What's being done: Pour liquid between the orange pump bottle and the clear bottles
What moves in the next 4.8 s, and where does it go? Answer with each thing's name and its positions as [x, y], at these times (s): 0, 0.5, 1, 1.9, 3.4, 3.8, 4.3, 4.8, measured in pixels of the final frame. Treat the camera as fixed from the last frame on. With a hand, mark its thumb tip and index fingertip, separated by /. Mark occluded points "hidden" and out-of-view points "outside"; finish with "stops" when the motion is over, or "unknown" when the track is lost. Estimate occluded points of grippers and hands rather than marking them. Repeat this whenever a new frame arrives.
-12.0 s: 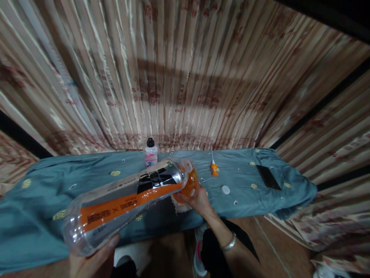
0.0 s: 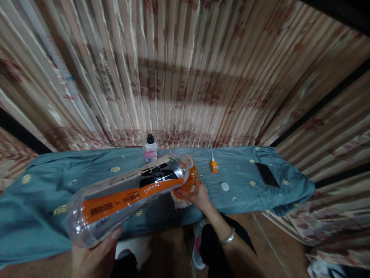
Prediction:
large clear bottle with orange label: hidden hidden [133, 193] hidden [141, 187] stops

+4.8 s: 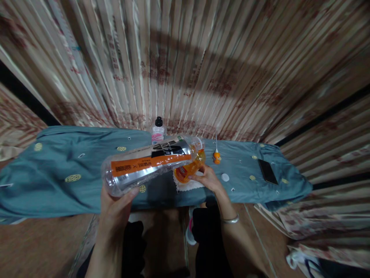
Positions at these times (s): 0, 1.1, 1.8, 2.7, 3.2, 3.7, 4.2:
large clear bottle with orange label: [151, 164] [155, 165] [160, 168] [153, 160] [147, 157] [140, 161] [128, 166]
left hand: [142, 184]/[128, 163] [145, 186]/[123, 163] [157, 188]/[137, 170] [157, 182]/[138, 172] [141, 170]/[129, 166] [143, 178]/[126, 170] [128, 186]/[109, 181]
right hand: [187, 176]/[190, 168] [185, 168]/[192, 158] [186, 168]/[192, 159] [184, 169]/[191, 159] [184, 169]/[190, 158] stops

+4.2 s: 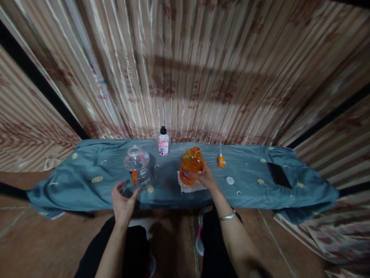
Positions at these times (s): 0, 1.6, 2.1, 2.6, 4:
white bottle cap: [230, 181] [218, 163] [193, 150] [192, 151] [185, 123]
left hand: [139, 186]/[124, 182] [191, 171]/[187, 165] [194, 173]/[189, 166] [194, 173]/[189, 166] [195, 176]/[190, 167]
right hand: [187, 172]/[193, 159] [216, 169]/[214, 161] [198, 155]/[190, 155] [192, 158]/[196, 155] [194, 136]/[189, 128]

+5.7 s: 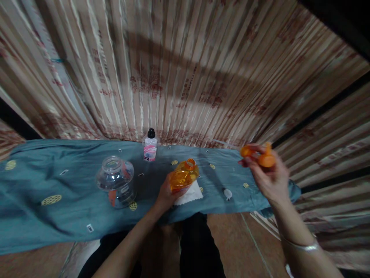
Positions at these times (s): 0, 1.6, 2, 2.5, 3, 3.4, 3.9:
orange pump head with tube: [256, 154] hidden [194, 155] stops

